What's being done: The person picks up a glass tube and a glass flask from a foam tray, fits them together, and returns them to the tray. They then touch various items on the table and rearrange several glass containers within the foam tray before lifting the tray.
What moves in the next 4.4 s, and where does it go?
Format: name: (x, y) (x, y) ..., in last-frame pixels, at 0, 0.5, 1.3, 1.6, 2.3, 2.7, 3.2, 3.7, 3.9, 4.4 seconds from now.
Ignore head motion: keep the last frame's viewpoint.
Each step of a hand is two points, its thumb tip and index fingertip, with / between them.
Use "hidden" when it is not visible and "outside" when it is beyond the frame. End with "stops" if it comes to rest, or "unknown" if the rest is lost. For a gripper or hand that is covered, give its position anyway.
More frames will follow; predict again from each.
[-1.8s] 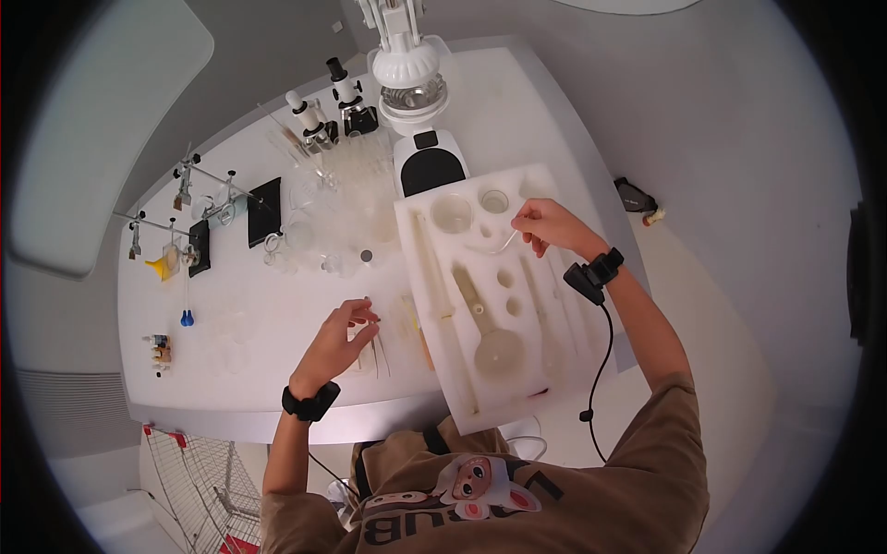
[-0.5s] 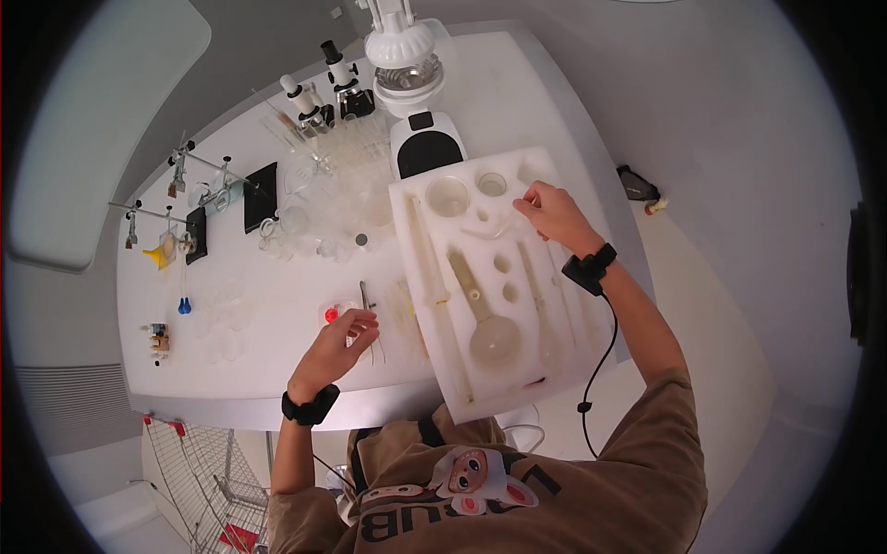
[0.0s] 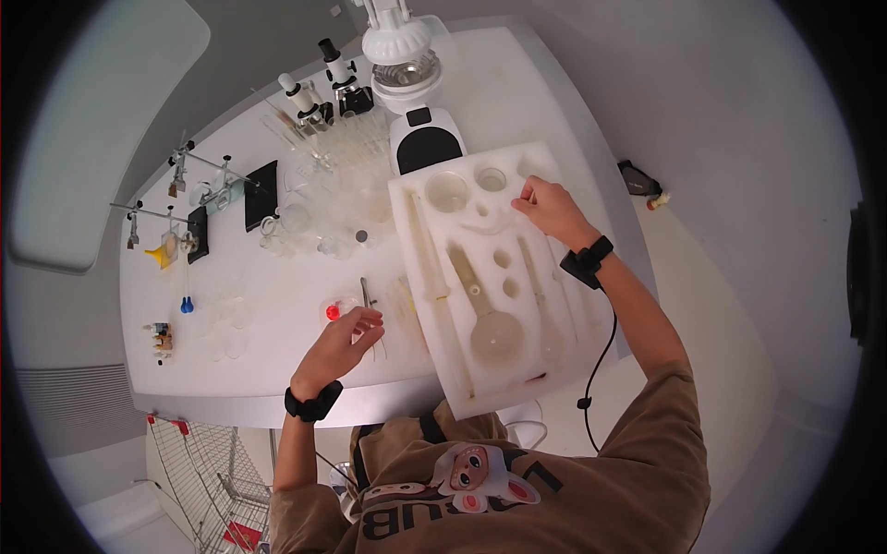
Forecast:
left hand: (379, 331)/(379, 319) (395, 327)/(395, 316) (182, 481)/(161, 472) (215, 529)/(187, 517) outside/(202, 535) outside/(172, 543) unknown
right hand: (515, 202)/(529, 202) (520, 224)/(516, 218) (519, 241)/(519, 210) (518, 240)/(519, 206) (516, 242)/(513, 210) (481, 304)/(480, 270) unknown

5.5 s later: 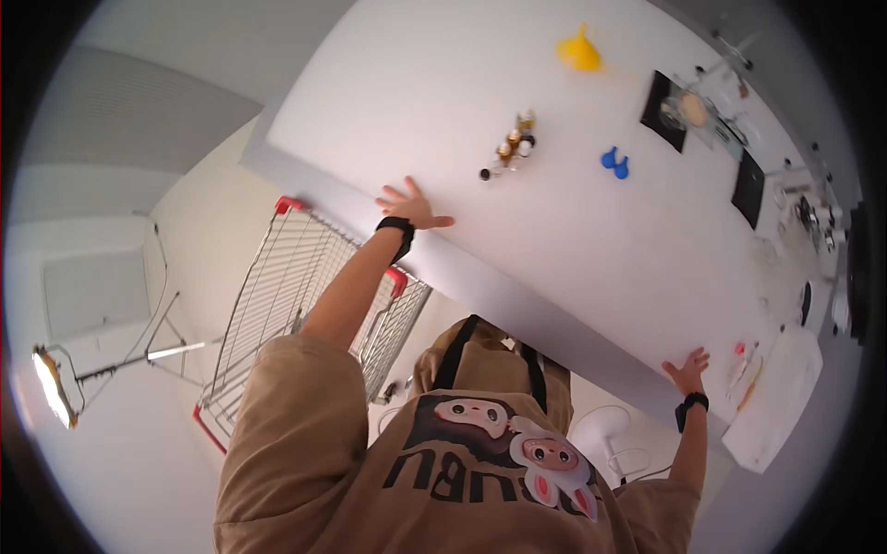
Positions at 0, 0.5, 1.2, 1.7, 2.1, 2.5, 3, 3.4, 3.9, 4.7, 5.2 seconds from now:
right hand: (665, 367)/(704, 350) (662, 364)/(705, 348) (660, 363)/(704, 347) (658, 364)/(705, 346) (659, 364)/(706, 345) (660, 363)/(706, 345) (660, 364)/(706, 346) (659, 363)/(706, 345) (658, 364)/(705, 346) (654, 358)/(698, 336) (694, 409)/(693, 397)

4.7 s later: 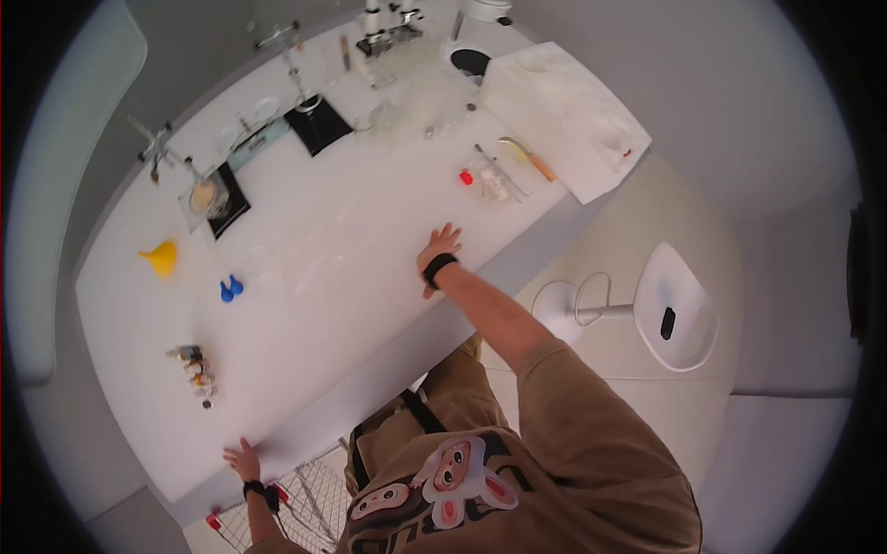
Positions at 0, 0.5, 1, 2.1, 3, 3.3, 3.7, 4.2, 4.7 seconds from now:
left hand: (247, 446)/(230, 435) (344, 402)/(326, 416) (431, 332)/(394, 358) (449, 333)/(417, 351) stops
right hand: (431, 296)/(434, 230) (495, 269)/(484, 265) (635, 124)/(632, 121) (610, 143)/(608, 135) (635, 124)/(635, 120) (634, 123)/(634, 119) (633, 124)/(636, 119) (631, 125)/(632, 118) (623, 105)/(617, 94)

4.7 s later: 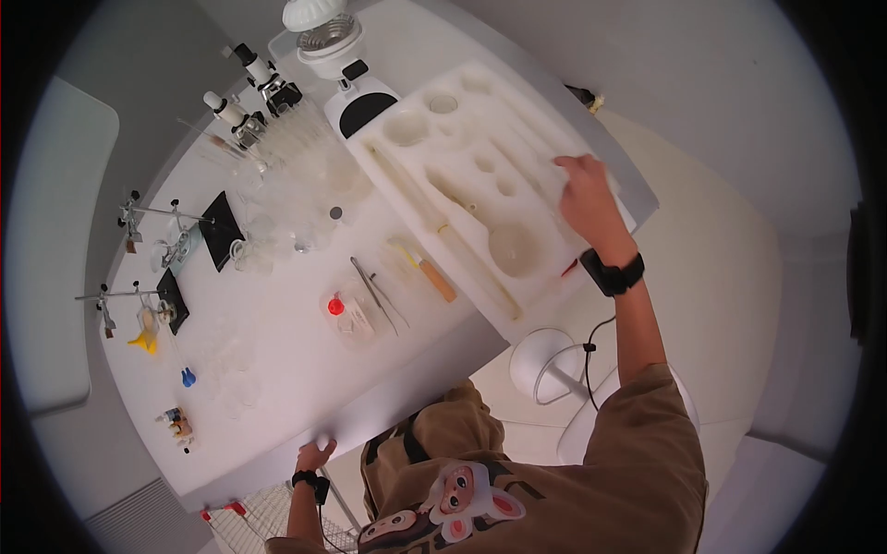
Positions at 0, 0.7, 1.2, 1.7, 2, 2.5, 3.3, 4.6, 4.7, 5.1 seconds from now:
bent glass tube: (453, 147) (453, 147) (453, 147) (453, 147) (453, 147) (453, 147) (453, 147) (453, 147) (458, 148) (488, 182)
white foam tray: (495, 195) (495, 195) (495, 195) (495, 195) (495, 195) (495, 195) (495, 195) (495, 192) (500, 192) (528, 220)
left hand: (336, 443)/(316, 446) (337, 443)/(318, 447) (339, 443)/(302, 449) (340, 443)/(300, 451) (338, 441)/(300, 448) (337, 442)/(301, 450) (337, 443)/(301, 449) (336, 440)/(298, 447) (335, 440)/(299, 448) (331, 446)/(318, 438)
right hand: (570, 184)/(563, 161) (516, 182)/(497, 158) (503, 184)/(490, 171) (484, 168)/(473, 147) (445, 174)/(413, 140) (459, 153)/(436, 110) (540, 137)/(562, 142) (564, 288)/(550, 281) (573, 288)/(559, 282) (606, 312)/(590, 296)

